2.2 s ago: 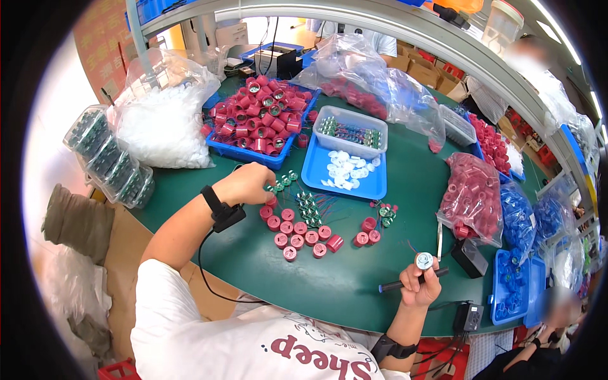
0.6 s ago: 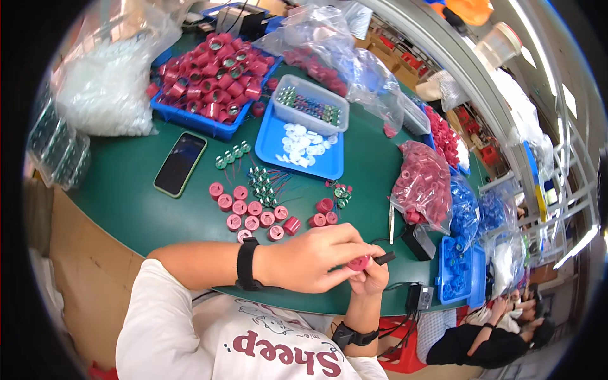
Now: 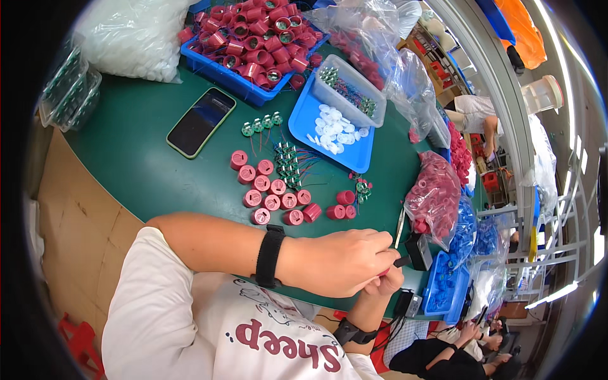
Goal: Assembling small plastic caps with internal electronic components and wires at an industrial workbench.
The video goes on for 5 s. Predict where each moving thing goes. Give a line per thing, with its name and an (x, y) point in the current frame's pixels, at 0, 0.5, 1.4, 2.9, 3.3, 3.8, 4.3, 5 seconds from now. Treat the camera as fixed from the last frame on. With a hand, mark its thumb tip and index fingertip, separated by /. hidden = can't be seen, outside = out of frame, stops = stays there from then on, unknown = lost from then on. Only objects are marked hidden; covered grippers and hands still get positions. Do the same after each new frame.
black rod tool with blue tip: (399, 262) (399, 273) (361, 263) (397, 257) (386, 249) (383, 247) (384, 248) (367, 217)
smartphone in green case: (201, 123) (201, 123) (201, 123) (201, 123) (201, 123) (211, 123) (176, 101) (169, 103)
red plastic cap: (378, 276) (356, 266) (325, 251) (328, 155) outside hidden hidden hidden
left hand: (377, 274)/(399, 259) (372, 278)/(392, 264) (323, 260)/(327, 246) (324, 136)/(322, 148) outside (223, 119)/(212, 90) (184, 108)/(180, 75) (257, 134)/(258, 118)
right hand: (388, 266)/(379, 264) (392, 270)/(378, 272) (392, 256)/(362, 270) (443, 264)/(414, 265) (430, 255)/(401, 256) (428, 250)/(400, 254) (427, 251)/(399, 254) (359, 214)/(363, 205)

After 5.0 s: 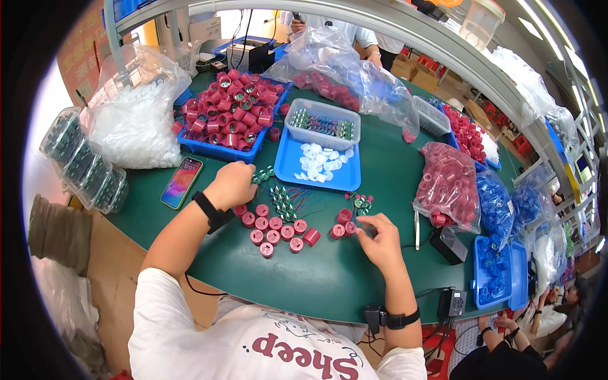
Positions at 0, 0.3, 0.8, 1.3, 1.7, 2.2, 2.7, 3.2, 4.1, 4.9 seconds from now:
black rod tool with blue tip: (369, 228) (371, 200) (372, 200) (383, 241) (400, 246) (396, 247) (391, 264) (390, 263) (381, 268) (383, 276)
round green circuit board with wires: hidden (359, 201) (360, 199) (359, 222) (391, 228) (391, 228) (379, 242) (371, 241) (371, 247) (385, 256)
white plastic disc: hidden hidden hidden hidden hidden (341, 160) (365, 229) (365, 237) (371, 244) (385, 254)
left hand: (252, 187)/(249, 175) (294, 207)/(294, 191) (329, 222)/(326, 206) (356, 229)/(360, 217) (319, 157)/(320, 148) (340, 173)/(341, 163) (363, 233)/(366, 224) (363, 244)/(367, 234) (362, 258)/(375, 251) (312, 240)/(316, 223)
right hand: (360, 228)/(361, 218) (366, 202)/(367, 195) (371, 200)/(371, 197) (363, 226)/(366, 222) (396, 228)/(397, 224) (397, 229)/(395, 228) (384, 244)/(383, 244) (376, 243)/(377, 247) (389, 255)/(381, 243) (395, 261)/(391, 258)

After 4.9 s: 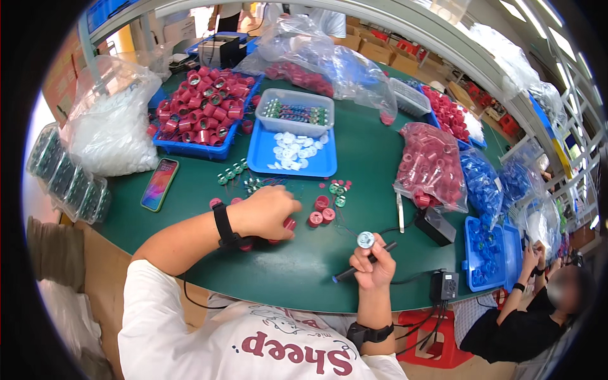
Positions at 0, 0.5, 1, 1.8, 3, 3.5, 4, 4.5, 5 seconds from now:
black rod tool with blue tip: (365, 263) (364, 262) (365, 261) (362, 259) (378, 257) (372, 258) (332, 255) (324, 253) (393, 245)
red plastic cap: (289, 224) (319, 214) (338, 225) (346, 235) hidden (329, 255) (324, 256) (323, 257) (179, 76)
left hand: (290, 230)/(293, 212) (319, 225)/(331, 202) (334, 229)/(345, 210) (342, 247)/(356, 218) (348, 268)/(361, 250) (326, 262)/(330, 250) (328, 266)/(325, 252) (328, 264)/(328, 252) (183, 79)/(178, 73)
right hand: (376, 246)/(371, 243) (374, 249)/(370, 243) (370, 242)/(367, 236) (364, 241)/(360, 236) (377, 254)/(363, 266) (379, 246)/(363, 257) (352, 240)/(341, 260) (348, 232)/(341, 253) (447, 233)/(410, 249)

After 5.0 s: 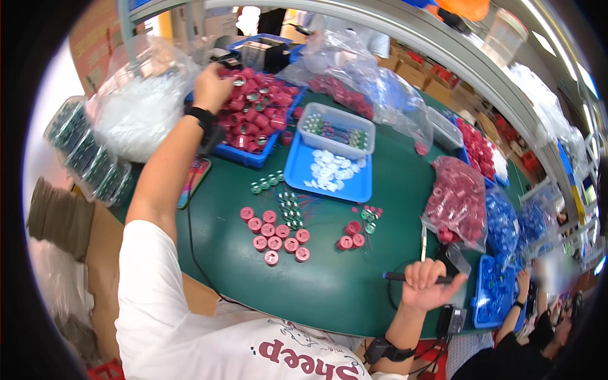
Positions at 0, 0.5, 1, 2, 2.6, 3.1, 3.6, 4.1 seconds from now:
black rod tool with blue tip: (417, 277) (386, 229) (412, 245) (395, 260) (385, 273) (382, 274) (385, 272) (389, 271)
round green circuit board with wires: (370, 228) (370, 228) (392, 231) (396, 238) (387, 252) (387, 255) (375, 252) (372, 251)
white plastic disc: hidden hidden hidden (358, 205) (367, 236) (368, 237) (363, 242) (367, 246)
left hand: (228, 78)/(223, 71) (232, 93)/(231, 77) (321, 171)/(326, 164) (358, 205)/(364, 198) (366, 236)/(375, 232) (368, 241)/(378, 233) (363, 245)/(366, 239) (363, 254)/(370, 242)
right hand: (467, 272)/(432, 283) (376, 228)/(380, 222) (394, 233)/(395, 232) (400, 240)/(400, 237) (389, 253)/(385, 250) (389, 256)/(389, 252) (378, 254)/(378, 253) (376, 252)/(376, 257)

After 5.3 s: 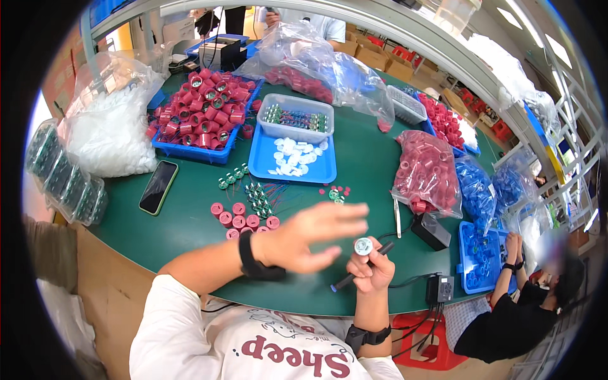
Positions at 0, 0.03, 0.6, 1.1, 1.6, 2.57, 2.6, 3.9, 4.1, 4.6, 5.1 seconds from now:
black rod tool with blue tip: (362, 267) (364, 267) (368, 267) (368, 266) (366, 267) hidden hidden (332, 261) (331, 260) (338, 261) (380, 223)
red plastic cap: hidden hidden (314, 215) (347, 237) (350, 244) hidden hidden (319, 262) (320, 263) (319, 261) (171, 86)
left hand: (335, 244)/(357, 227) (331, 237)/(354, 215) (317, 227)/(317, 213) (339, 246)/(351, 225) (339, 254)/(354, 232) (346, 271)/(349, 254) (345, 274)/(346, 259) (322, 272)/(320, 259) (322, 272)/(320, 260) (321, 269)/(323, 258) (174, 89)/(170, 85)
right hand: (374, 250)/(368, 246) (377, 249)/(371, 246) (378, 252)/(373, 250) (366, 247)/(362, 245) (370, 248)/(363, 246) (373, 264)/(367, 255) (374, 262)/(367, 253) (354, 245)/(340, 267) (343, 247)/(336, 267) (360, 257)/(349, 269) (361, 215)/(361, 216)

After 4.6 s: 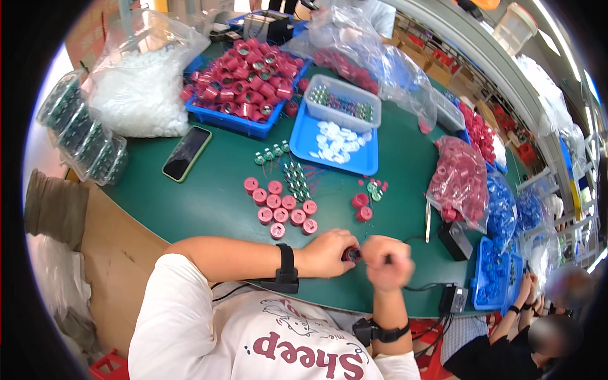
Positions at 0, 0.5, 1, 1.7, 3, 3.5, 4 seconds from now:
black rod tool with blue tip: (378, 257) (419, 226) (393, 195) (407, 240) (399, 255) (405, 261) (399, 268)
red plastic cap: (351, 254) (219, 48) hidden hidden hidden hidden hidden
round green circuit board with wires: (376, 195) (376, 195) (382, 193) (400, 216) (387, 227) (392, 233) (403, 249)
white plastic disc: hidden hidden hidden hidden (387, 223) (389, 230) (403, 247)
left hand: (352, 262)/(356, 251) (222, 52)/(218, 47) (300, 101)/(306, 86) (345, 156)/(344, 151) (380, 228)/(386, 220) (383, 239)/(394, 227) (375, 221)/(395, 204)
right hand: (403, 257)/(386, 267) (402, 214)/(401, 215) (385, 195)/(389, 192) (406, 218)/(403, 215) (391, 229)/(395, 232) (393, 240)/(404, 231) (411, 255)/(407, 249)

